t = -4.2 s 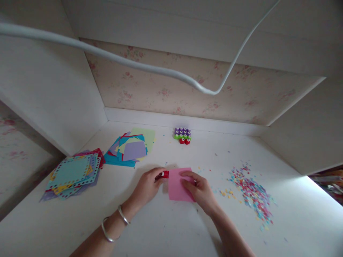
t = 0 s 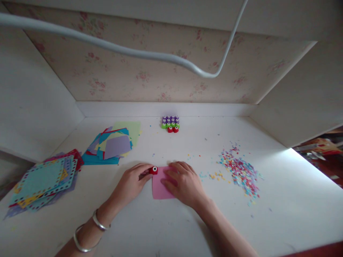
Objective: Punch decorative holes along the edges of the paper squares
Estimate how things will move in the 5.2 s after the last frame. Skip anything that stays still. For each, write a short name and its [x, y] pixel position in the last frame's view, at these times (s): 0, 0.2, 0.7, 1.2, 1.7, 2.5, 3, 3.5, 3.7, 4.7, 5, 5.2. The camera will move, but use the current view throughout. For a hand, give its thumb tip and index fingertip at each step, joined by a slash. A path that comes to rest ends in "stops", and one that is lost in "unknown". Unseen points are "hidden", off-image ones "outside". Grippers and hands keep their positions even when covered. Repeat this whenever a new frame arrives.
pink paper square: [164, 183] [164, 183] [164, 183] [164, 183] [164, 184] [163, 184] [164, 184] [164, 184] [163, 186] [171, 188] stops
red craft punch: [153, 171] [153, 171] [153, 171] [155, 173] [155, 173] [155, 174] [155, 175] [153, 176] [152, 177] [152, 179] stops
left hand: [152, 173]/[155, 168] [152, 174]/[155, 168] [153, 174]/[155, 168] [152, 173]/[154, 168] [154, 172]/[155, 167] [156, 166]/[156, 171] [158, 166]/[155, 172] [157, 168]/[152, 171] [156, 167]/[152, 172] [154, 181]/[156, 173] stops
right hand: [165, 180]/[164, 173] [165, 180]/[164, 172] [165, 180]/[164, 173] [164, 181]/[164, 174] [164, 182]/[165, 175] [164, 182]/[165, 175] [164, 182]/[165, 176] [164, 183]/[163, 176] [164, 184]/[163, 175] [169, 171]/[172, 172] stops

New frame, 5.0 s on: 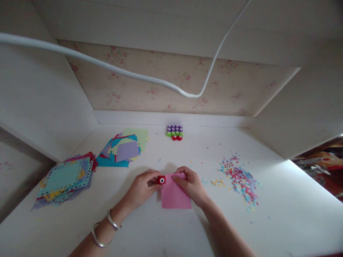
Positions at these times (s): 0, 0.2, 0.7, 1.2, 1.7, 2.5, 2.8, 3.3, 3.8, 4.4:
pink paper square: [175, 191] [175, 191] [178, 188] [177, 188] [173, 189] [176, 186] [171, 188] [167, 182] [172, 185] [168, 184]
red craft punch: [161, 180] [161, 179] [158, 173] [156, 170] [162, 180] [180, 166] [205, 156] stops
left hand: [162, 185]/[163, 178] [163, 184]/[163, 177] [160, 178]/[159, 170] [156, 172]/[158, 171] [164, 184]/[165, 176] [164, 182]/[166, 174] [163, 183]/[164, 179] [162, 176]/[163, 173] [163, 177]/[164, 176] [160, 178]/[163, 178]
right hand: [174, 175]/[176, 176] [175, 175]/[177, 175] [179, 172]/[181, 173] [178, 173]/[179, 173] [170, 183]/[166, 171] [183, 165]/[181, 162] [205, 153]/[206, 154] [168, 177]/[168, 166] [170, 182]/[170, 173] [171, 181]/[176, 163]

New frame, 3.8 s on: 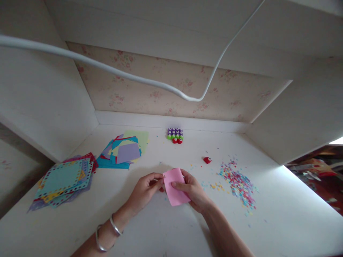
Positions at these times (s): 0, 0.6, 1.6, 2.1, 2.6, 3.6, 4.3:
pink paper square: [176, 187] [171, 186] [172, 178] [176, 180] stops
red craft punch: [175, 141] [175, 141] [175, 141] [175, 141] [175, 141] [175, 141] [162, 179]
left hand: [166, 180]/[166, 179] [163, 181]/[165, 181] [159, 180]/[162, 180] [166, 187]/[170, 187] [169, 189]/[167, 192] [171, 198]/[176, 193] [161, 183]/[162, 172]
right hand: [173, 184]/[172, 176] [173, 183]/[178, 166] [169, 187]/[164, 186] [171, 182]/[166, 184] [183, 181]/[182, 180] [176, 141]/[176, 139] [165, 177]/[159, 177]

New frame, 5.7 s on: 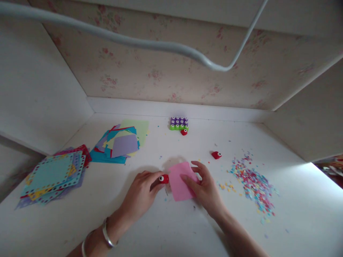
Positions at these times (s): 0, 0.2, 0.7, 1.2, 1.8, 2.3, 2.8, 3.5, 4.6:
pink paper square: [182, 181] [182, 180] [181, 181] [177, 183] [176, 185] [177, 185] [178, 188] stops
left hand: [161, 184]/[166, 175] [162, 184]/[166, 173] [164, 184]/[167, 175] [165, 185]/[166, 175] [164, 184]/[165, 175] [163, 177]/[165, 175] [167, 177]/[168, 180] [168, 177]/[163, 181] [159, 182]/[161, 180]
right hand: [185, 175]/[191, 163] [184, 175]/[190, 163] [182, 177]/[187, 166] [183, 187]/[177, 173] [181, 189]/[176, 177] [182, 188]/[177, 178] [182, 190]/[178, 179] [184, 191]/[179, 180] [185, 189]/[180, 178]

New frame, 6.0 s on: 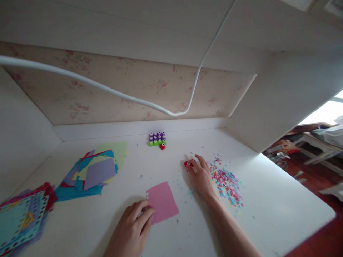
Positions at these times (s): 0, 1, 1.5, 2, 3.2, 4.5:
red craft punch: [162, 146] [162, 146] [155, 161] [145, 199] [147, 198] [148, 202]
left hand: [149, 216]/[156, 215] [153, 220]/[160, 211] [139, 203]/[146, 200] [141, 209]/[145, 192] [144, 203]/[144, 193] [148, 208]/[149, 198]
right hand: [188, 164]/[188, 162] [163, 153]/[164, 147] [156, 163]/[152, 158] [161, 196]/[158, 178] [163, 191]/[166, 177] [160, 197]/[160, 183]

